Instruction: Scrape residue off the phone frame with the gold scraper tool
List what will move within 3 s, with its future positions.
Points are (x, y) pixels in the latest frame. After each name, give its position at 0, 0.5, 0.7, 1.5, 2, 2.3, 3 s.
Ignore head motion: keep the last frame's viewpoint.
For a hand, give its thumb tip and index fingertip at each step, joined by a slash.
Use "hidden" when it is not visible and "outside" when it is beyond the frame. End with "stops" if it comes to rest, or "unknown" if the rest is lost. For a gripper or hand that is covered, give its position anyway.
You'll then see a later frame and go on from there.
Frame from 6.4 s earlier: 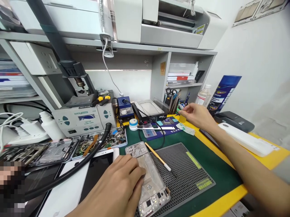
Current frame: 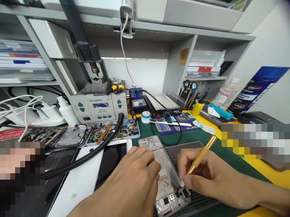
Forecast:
gold scraper tool: (198, 159) (194, 162) (194, 163) (196, 165) (188, 157) (187, 156) (197, 175)
left hand: (157, 174)/(159, 181) (156, 174)/(158, 181) (156, 174)/(158, 180) (157, 176)/(159, 181) (158, 176)/(158, 181) (159, 177)/(158, 182) (158, 181)/(157, 184)
right hand: (180, 185)/(186, 181) (169, 179)/(185, 179) (171, 176)/(185, 182) (172, 182)/(186, 182) (173, 182)/(181, 183) (169, 182)/(181, 183) (177, 184)/(182, 193)

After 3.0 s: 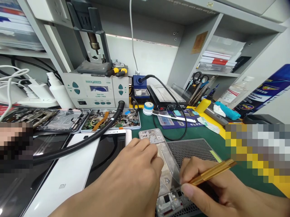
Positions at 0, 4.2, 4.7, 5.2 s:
left hand: (159, 177)/(157, 180) (155, 165)/(156, 173) stops

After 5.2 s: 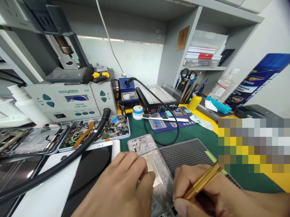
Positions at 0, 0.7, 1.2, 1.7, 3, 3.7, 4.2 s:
gold scraper tool: (200, 184) (200, 180) (200, 182) hidden (201, 180) (207, 189) (208, 190)

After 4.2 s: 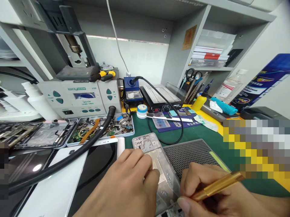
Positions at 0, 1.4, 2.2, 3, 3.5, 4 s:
gold scraper tool: (213, 189) (212, 184) (211, 183) (207, 180) (207, 180) (209, 181)
left hand: (150, 180)/(155, 187) (149, 179)/(154, 185) (148, 180)/(153, 187) (162, 178)/(160, 178) (151, 179)/(155, 186) (162, 180)/(159, 182)
right hand: (178, 197)/(192, 206) (177, 195)/(196, 205) (174, 192)/(192, 200) stops

